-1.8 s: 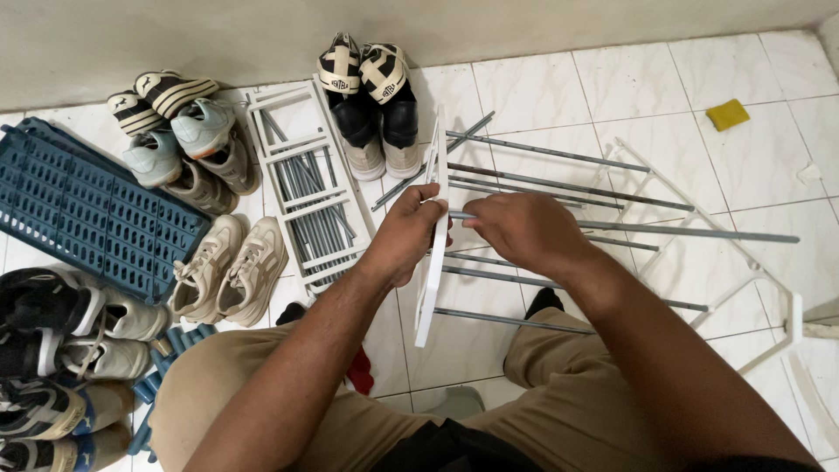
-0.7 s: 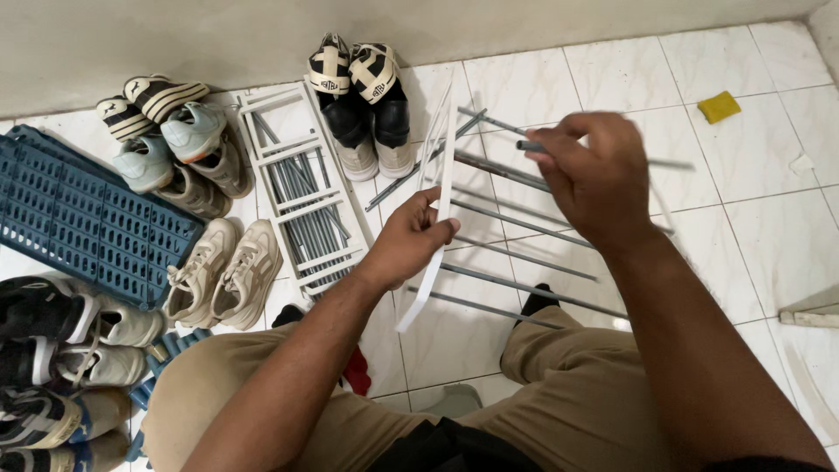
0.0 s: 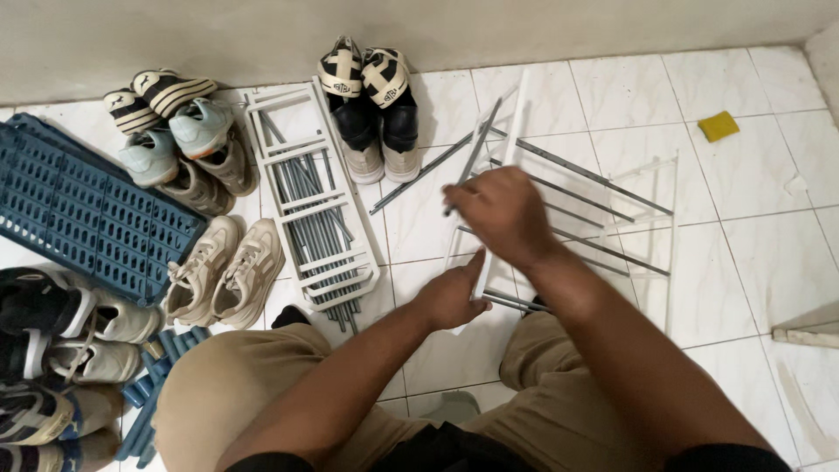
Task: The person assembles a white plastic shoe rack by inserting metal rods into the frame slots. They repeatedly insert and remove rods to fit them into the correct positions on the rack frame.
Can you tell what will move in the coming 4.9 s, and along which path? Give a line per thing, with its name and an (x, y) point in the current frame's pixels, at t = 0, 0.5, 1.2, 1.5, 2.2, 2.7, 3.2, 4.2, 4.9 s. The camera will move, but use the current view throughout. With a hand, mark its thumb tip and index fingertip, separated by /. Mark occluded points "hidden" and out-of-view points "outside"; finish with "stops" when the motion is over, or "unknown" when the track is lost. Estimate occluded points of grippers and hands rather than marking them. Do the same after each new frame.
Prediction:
white plastic shoe rack frame with metal rods: (577, 216) (569, 221) (582, 219) (574, 216) (574, 216) (568, 209) (574, 178) (553, 149) (530, 134)
gray metal rod: (475, 155) (438, 158) (450, 117) (443, 133) (434, 160) (443, 140) stops
gray metal rod: hidden hidden hidden hidden hidden hidden hidden (549, 165) (533, 144)
left hand: (486, 304)/(478, 248) (467, 285)/(464, 257) (442, 310)/(421, 278) (398, 257)/(379, 247) (370, 235)/(359, 234) (441, 297)/(416, 271) (480, 219)/(478, 219) (463, 172)/(459, 129) (459, 160)/(462, 125)
right hand: (455, 200)/(452, 199) (434, 208)/(424, 205) (434, 187)/(427, 180) (427, 207)/(420, 203) (423, 237)/(409, 214) (436, 181)/(433, 166) (526, 228)/(533, 209) (524, 153)/(516, 151) (518, 137)/(510, 130)

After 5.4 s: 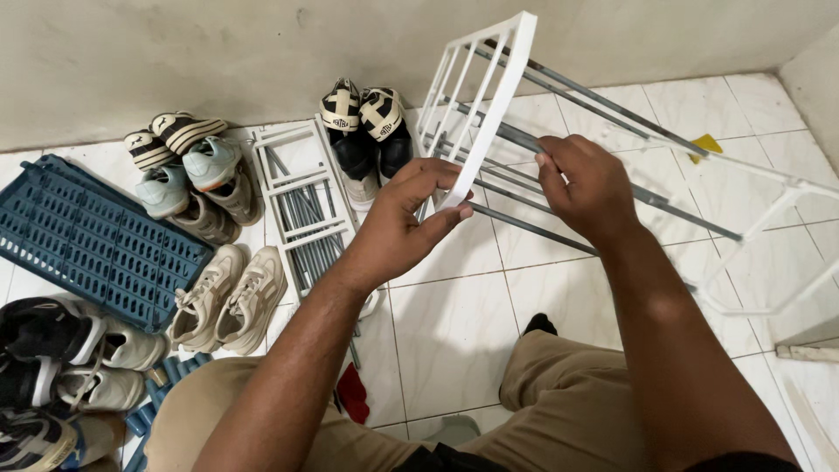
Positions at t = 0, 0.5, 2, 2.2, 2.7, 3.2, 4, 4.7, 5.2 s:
white plastic shoe rack frame with metal rods: (610, 177) (638, 204) (583, 251) (586, 255) (579, 252) (581, 252) (571, 221) (561, 197) (606, 177)
gray metal rod: (616, 184) (647, 206) (586, 257) (589, 263) (588, 264) (586, 258) (568, 211) (557, 181) (602, 169)
left hand: (470, 215)/(467, 195) (468, 234)/(470, 218) (432, 226)/(440, 226) (432, 225)/(437, 232) (424, 218)/(427, 229) (423, 211)/(434, 232) (420, 203)/(429, 203) (407, 189)/(411, 206) (431, 234)/(439, 242)
right hand: (541, 159)/(539, 148) (538, 186)/(537, 179) (443, 244)/(442, 246) (440, 248)/(434, 249) (434, 249)/(453, 256) (439, 255)/(455, 249) (519, 220)/(540, 226) (640, 163)/(626, 170) (679, 125)/(688, 124)

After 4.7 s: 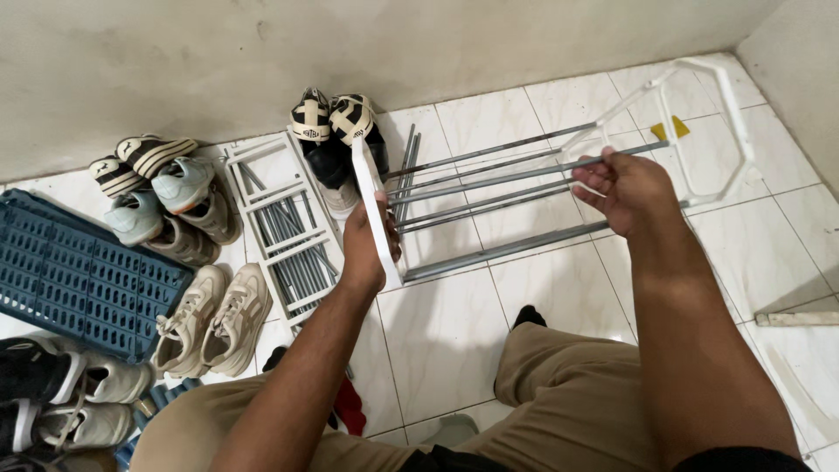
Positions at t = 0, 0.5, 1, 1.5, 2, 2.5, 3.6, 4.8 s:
white plastic shoe rack frame with metal rods: (537, 190) (579, 167) (583, 170) (543, 152) (515, 164) (523, 177) (610, 219) (565, 212)
gray metal rod: (531, 174) (573, 160) (560, 181) (540, 159) (529, 177) (544, 200) (648, 227) (583, 217)
left hand: (380, 194)/(387, 211) (410, 237)/(420, 244) (391, 229)/(379, 218) (443, 224)/(393, 155) (452, 243)/(424, 187) (464, 251)/(447, 198) (485, 282)/(459, 262) (436, 236)/(439, 256)
right hand: (610, 151)/(597, 159) (642, 112)/(651, 110) (584, 142)/(595, 129) (531, 157)/(543, 154) (521, 180)/(522, 170) (521, 194)/(516, 190) (491, 211)/(492, 196) (448, 247)/(458, 244)

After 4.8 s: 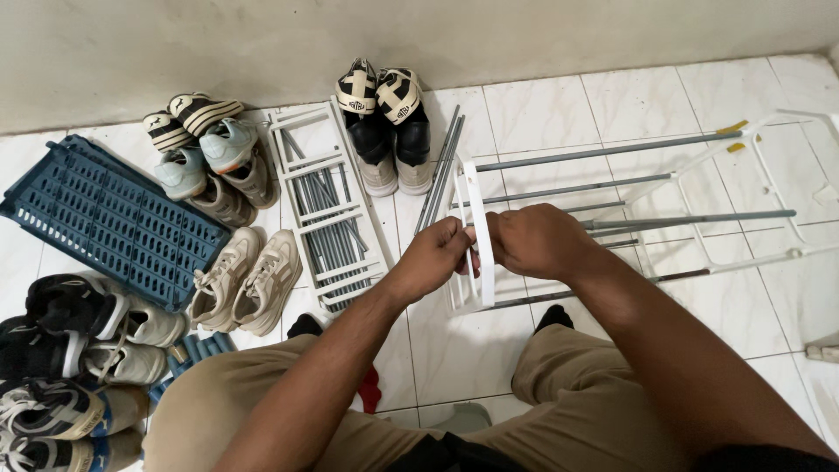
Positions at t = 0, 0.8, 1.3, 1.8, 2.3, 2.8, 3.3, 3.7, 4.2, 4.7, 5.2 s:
white plastic shoe rack frame with metal rods: (616, 216) (614, 224) (608, 241) (601, 261) (604, 251) (595, 247) (599, 255) (597, 250) (567, 243) (582, 243) (617, 242)
gray metal rod: (636, 223) (622, 214) (614, 240) (598, 259) (607, 273) (607, 235) (605, 252) (606, 269) (622, 257) (577, 206) (699, 163)
left hand: (473, 228)/(474, 249) (468, 226)/(468, 247) (463, 242)/(457, 264) (454, 242)/(453, 262) (453, 251)/(450, 271) (447, 238)/(451, 256) (446, 245)/(453, 262) (452, 241)/(454, 261) (413, 229)/(423, 243) (436, 222)/(439, 244) (479, 220)/(489, 218)
right hand: (484, 241)/(495, 238) (488, 229)/(497, 230) (479, 254)/(488, 252) (469, 260)/(476, 250) (467, 254)/(468, 266) (462, 247)/(478, 243) (469, 256)/(486, 257) (469, 256)/(473, 262) (511, 225)/(522, 239) (535, 176)/(540, 189) (785, 92)/(715, 124)

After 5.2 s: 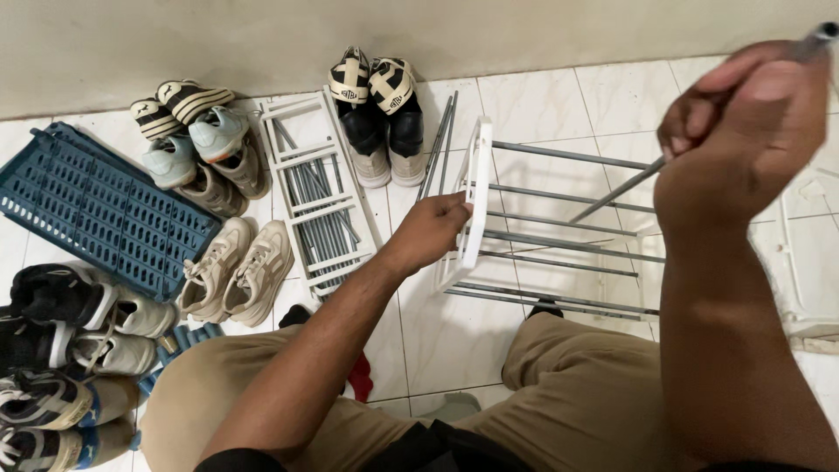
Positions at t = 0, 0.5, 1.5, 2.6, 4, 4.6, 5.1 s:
white plastic shoe rack frame with metal rods: (610, 229) (631, 224) (604, 224) stops
gray metal rod: (688, 142) (687, 115) (677, 134) (434, 167) (442, 165) (447, 161) (427, 153)
left hand: (471, 204)/(481, 203) (491, 182)/(488, 168) (356, 146)/(356, 154) (324, 191)/(316, 190) (333, 201)/(327, 204) (330, 205)/(324, 208) (350, 199)/(340, 191)
right hand: (775, 67)/(705, 102) (730, 79)/(707, 84) (630, 108)/(643, 94) (420, 257)/(425, 244) (428, 249)/(443, 229) (435, 248)/(438, 228) (406, 233)/(407, 214)

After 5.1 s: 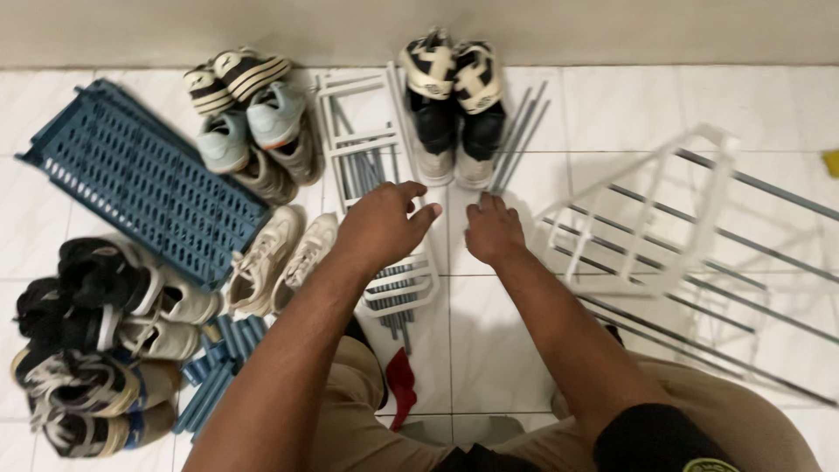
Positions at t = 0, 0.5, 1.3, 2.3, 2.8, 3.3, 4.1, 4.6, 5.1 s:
white plastic shoe rack frame with metal rods: (701, 262) (701, 262) (732, 250) (694, 272) (695, 272) (689, 276) (708, 270) (727, 298) (695, 292)
left hand: (437, 209)/(421, 193) (483, 229)/(470, 209) (572, 254)/(548, 246) (563, 283)/(576, 248) (554, 292)/(559, 257) (543, 305)/(542, 274) (528, 325)/(545, 301) (496, 332)/(526, 277) (561, 263)/(535, 260)
right hand: (471, 233)/(474, 211) (520, 288)/(521, 275) (567, 278)/(573, 261) (581, 274)/(580, 273) (552, 282)/(555, 286) (537, 295)/(544, 303) (674, 187)/(702, 151) (685, 216)/(691, 208) (592, 291)/(603, 287)

